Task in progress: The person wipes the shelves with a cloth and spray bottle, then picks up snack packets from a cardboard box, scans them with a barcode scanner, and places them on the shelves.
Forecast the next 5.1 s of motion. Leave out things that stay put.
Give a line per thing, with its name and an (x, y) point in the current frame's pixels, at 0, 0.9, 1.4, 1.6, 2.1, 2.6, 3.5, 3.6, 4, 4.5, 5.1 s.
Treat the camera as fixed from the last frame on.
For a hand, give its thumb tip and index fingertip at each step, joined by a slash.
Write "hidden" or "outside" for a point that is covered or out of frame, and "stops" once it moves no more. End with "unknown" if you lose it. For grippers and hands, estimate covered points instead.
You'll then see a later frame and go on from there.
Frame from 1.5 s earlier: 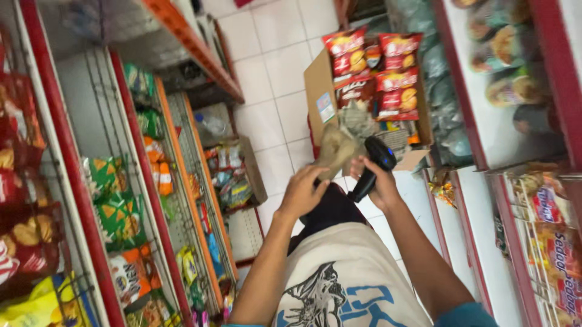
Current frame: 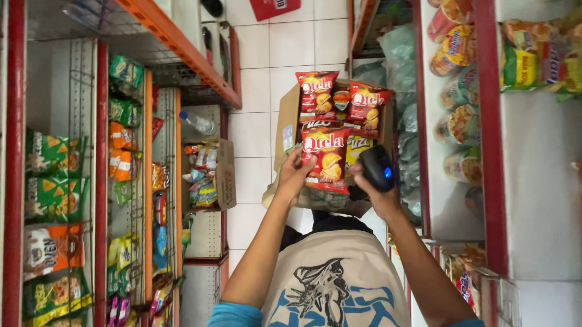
black barcode scanner: (377, 169) (340, 166) (346, 176) (340, 192) (347, 166) (336, 152) (341, 173) stops
green checked cloth: (325, 199) (325, 199) (325, 199) (325, 199) (325, 199) (325, 199) (283, 181) (276, 188) (256, 201) (223, 260) (77, 314)
red Qtela chips packet: (326, 159) (291, 177) (272, 171) (269, 169) (268, 170) (268, 180) (284, 186) (287, 183) (246, 227) (180, 278) (62, 318)
left hand: (315, 158)/(311, 147) (293, 196)/(290, 177) (281, 190)/(278, 173) (281, 188)/(277, 172) (280, 190)/(276, 175) (280, 197)/(275, 181) (296, 211)/(279, 185) (294, 217)/(283, 192) (273, 244)/(242, 218) (202, 290)/(166, 278) (98, 324)/(74, 305)
right hand: (356, 179)/(359, 165) (320, 185)/(325, 174) (331, 196)/(334, 191) (329, 213)/(331, 206) (336, 186)/(344, 183) (329, 172)/(334, 163) (293, 222)/(284, 197) (290, 220)/(278, 200) (270, 218)/(261, 201) (230, 251)/(217, 232) (121, 301)/(91, 295)

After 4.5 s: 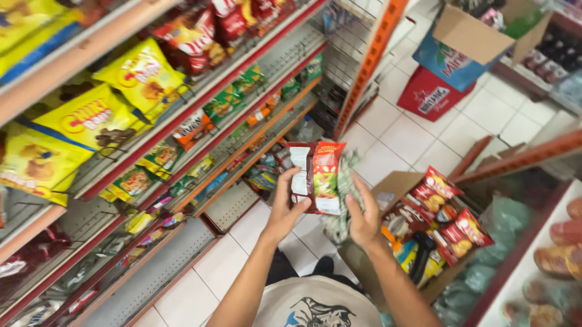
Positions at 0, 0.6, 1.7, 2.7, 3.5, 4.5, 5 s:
green checked cloth: (345, 195) (240, 126) outside outside outside (451, 195) (494, 224)
red Qtela chips packet: (316, 177) (238, 132) outside outside hidden hidden hidden
red Qtela chips packet: (463, 235) (463, 235) (463, 235) (463, 235) (463, 235) (463, 235) (480, 207)
left hand: (309, 200)/(297, 171) (239, 155)/(230, 133) outside outside (303, 68)/(307, 52) (411, 189)/(416, 181) (456, 212)/(466, 208)
right hand: (350, 196)/(353, 178) (280, 154)/(278, 133) outside outside (312, 44)/(319, 23) (438, 226)/(446, 222) (472, 244)/(483, 243)

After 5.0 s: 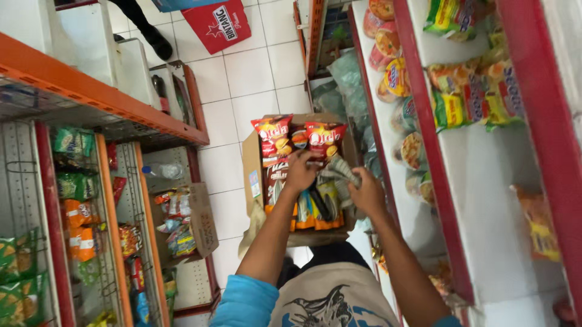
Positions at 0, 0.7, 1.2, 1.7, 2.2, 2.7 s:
green checked cloth: (340, 171) (362, 169) (317, 204) (256, 270) (289, 228) (311, 239)
red Qtela chips packet: (325, 142) (323, 137) (282, 218) (254, 234) (257, 258) (268, 256)
left hand: (316, 164)/(318, 155) (311, 155)/(308, 153) (282, 221)/(286, 207) (261, 261)/(257, 247) (265, 256)/(260, 245) (271, 259)/(264, 236)
right hand: (349, 182)/(355, 171) (372, 168)/(383, 163) (312, 217)/(318, 196) (247, 301)/(231, 286) (299, 237)/(302, 218) (301, 242)/(305, 217)

